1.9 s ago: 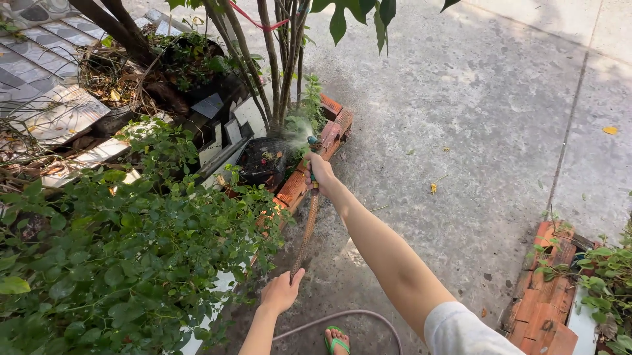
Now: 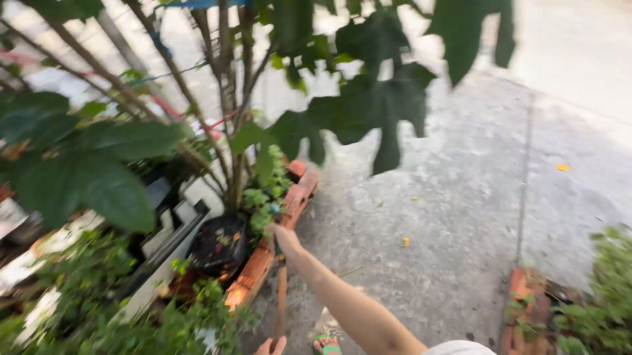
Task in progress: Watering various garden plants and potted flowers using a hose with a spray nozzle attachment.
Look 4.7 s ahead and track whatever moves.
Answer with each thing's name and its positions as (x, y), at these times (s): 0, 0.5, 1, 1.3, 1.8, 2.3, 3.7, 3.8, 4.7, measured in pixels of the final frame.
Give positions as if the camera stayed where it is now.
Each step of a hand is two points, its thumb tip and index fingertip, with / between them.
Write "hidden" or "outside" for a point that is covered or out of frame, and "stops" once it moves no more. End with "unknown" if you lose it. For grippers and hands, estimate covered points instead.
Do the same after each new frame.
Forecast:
teal spray nozzle: (276, 219) outside hidden hidden hidden hidden hidden hidden hidden
long brownish garden hose: (281, 301) outside hidden hidden hidden hidden hidden hidden hidden
right hand: (266, 228)/(272, 245) outside unknown

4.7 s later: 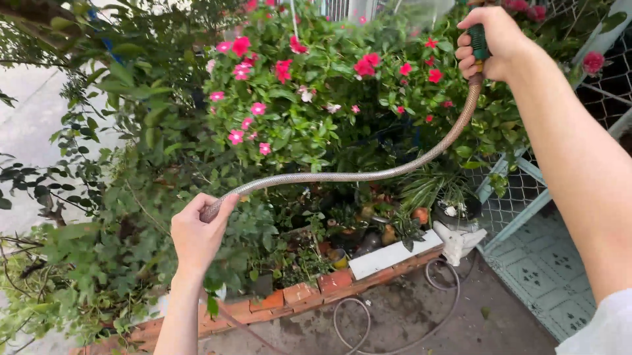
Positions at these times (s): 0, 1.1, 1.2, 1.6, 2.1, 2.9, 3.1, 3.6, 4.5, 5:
teal spray nozzle: (477, 35) (379, 233) (371, 237) (367, 225) (393, 186) (447, 185) (446, 188) (462, 186) (438, 129) (396, 166)
long brownish garden hose: (360, 177) (397, 332) (399, 327) (404, 296) (418, 245) (462, 245) (462, 245) (469, 246) (462, 204) (450, 227)
left hand: (234, 196)/(220, 221) outside (362, 353)/outside (378, 325)/(374, 352) (385, 271)/(379, 290) (434, 254)/(423, 266) (437, 255)/(425, 268) (443, 252)/(432, 264) (438, 232)/(433, 248) (432, 254)/(426, 272)
right hand: (458, 30)/(474, 40) (378, 246)/(390, 257) (373, 249)/(384, 258) (369, 233)/(382, 239) (395, 197)/(406, 200) (445, 191)/(452, 197) (444, 192)/(453, 201) (461, 193)/(468, 200) (437, 138)/(448, 142) (402, 173)/(406, 179)

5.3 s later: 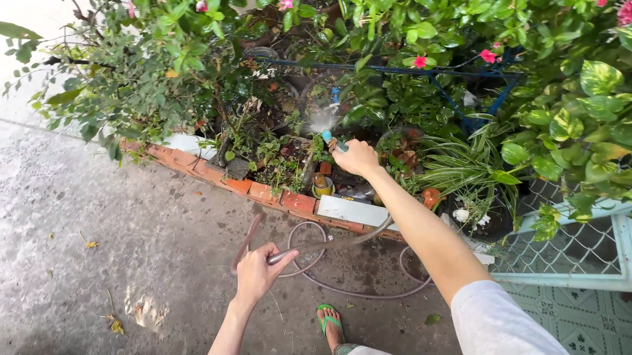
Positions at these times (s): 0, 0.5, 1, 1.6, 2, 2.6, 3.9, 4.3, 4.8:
teal spray nozzle: (333, 142) (379, 124) (528, 138) outside outside outside outside outside outside
long brownish garden hose: (344, 243) (355, 239) (416, 235) (504, 222) (565, 263) outside outside outside outside
left hand: (296, 254)/(269, 266) (297, 250)/(273, 261) (334, 218)/(314, 223) (366, 207)/(342, 221) (387, 242)/(363, 256) (489, 251)/(449, 255) (530, 256)/(502, 255) (539, 238)/(518, 238) (617, 123)/(578, 127)
right hand: (332, 152)/(347, 144) (378, 138)/(383, 148) (508, 154)/(505, 168) outside outside outside outside outside outside

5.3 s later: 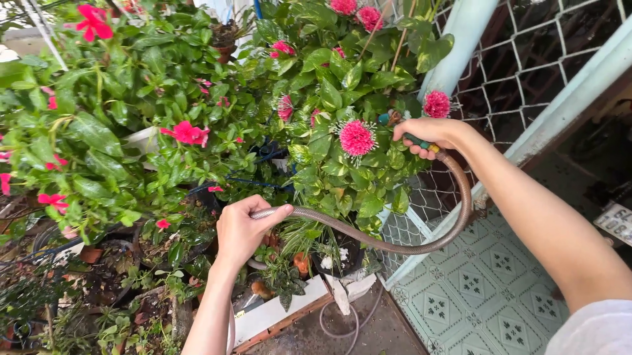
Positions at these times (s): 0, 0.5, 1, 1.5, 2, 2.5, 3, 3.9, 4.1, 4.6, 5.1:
teal spray nozzle: (400, 126) (343, 37) (293, 32) (230, 22) (254, 172) (234, 191) (227, 183) (142, 303) (140, 314) (199, 270) (176, 291)
long brownish garden hose: (400, 249) (370, 203) (332, 193) (297, 199) (312, 273) (279, 282) (264, 276) (248, 310) (248, 318) (272, 325) outside
left hand: (288, 212)/(273, 223) (265, 220)/(253, 239) (246, 220)/(233, 245) (228, 226)/(210, 253) (251, 287)/(229, 312) (242, 323)/(231, 349) (233, 319)/(231, 344) (232, 340)/outside (230, 346)/outside outside outside
right hand: (394, 139)/(410, 143) (338, 54)/(355, 53) (295, 44)/(304, 49) (246, 46)/(251, 47) (248, 180)/(269, 184) (234, 201)/(252, 200) (228, 188)/(235, 196) (152, 307)/(166, 298) (148, 319)/(163, 305) (200, 279)/(218, 266) (183, 301)/(194, 302)

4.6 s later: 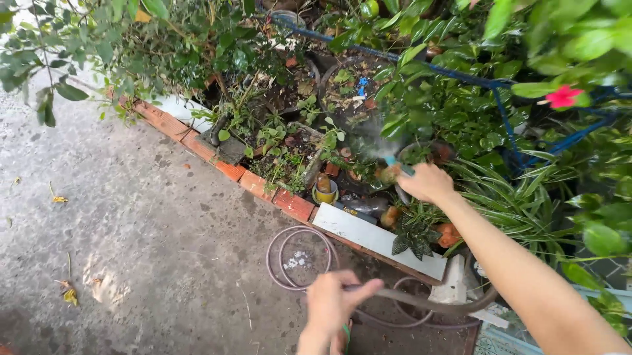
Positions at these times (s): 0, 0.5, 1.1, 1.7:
teal spray nozzle: (398, 167) (389, 175) (195, 181) (423, 218)
long brownish garden hose: (449, 309) (391, 351) outside outside
left hand: (383, 283)/(363, 299) (274, 293)/(256, 326) (186, 318)/(154, 348) (216, 323)/(178, 340)
right hand: (396, 177)/(414, 179) (385, 190)/(396, 203) (190, 198)/(223, 185) (407, 232)/(415, 258)

